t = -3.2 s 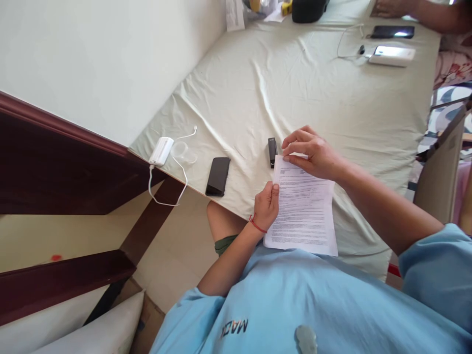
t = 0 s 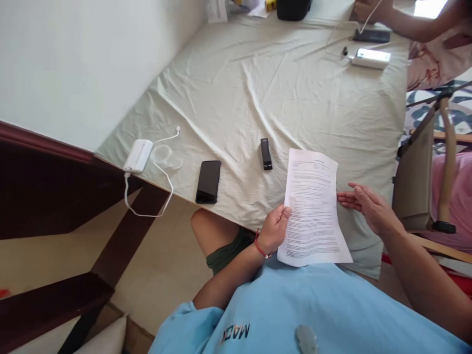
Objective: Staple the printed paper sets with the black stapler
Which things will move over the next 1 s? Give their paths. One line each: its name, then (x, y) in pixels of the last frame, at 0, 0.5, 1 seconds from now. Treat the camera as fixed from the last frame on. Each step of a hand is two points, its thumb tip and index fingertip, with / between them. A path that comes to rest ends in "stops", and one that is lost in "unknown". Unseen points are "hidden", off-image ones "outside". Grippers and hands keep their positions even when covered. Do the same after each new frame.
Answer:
printed white paper set: (312, 207) (288, 199) (283, 182)
left hand: (293, 206)/(300, 211) (265, 201)/(274, 196) (245, 197)/(247, 200)
right hand: (353, 186)/(347, 185) (323, 180)/(311, 179) (304, 174)/(309, 181)

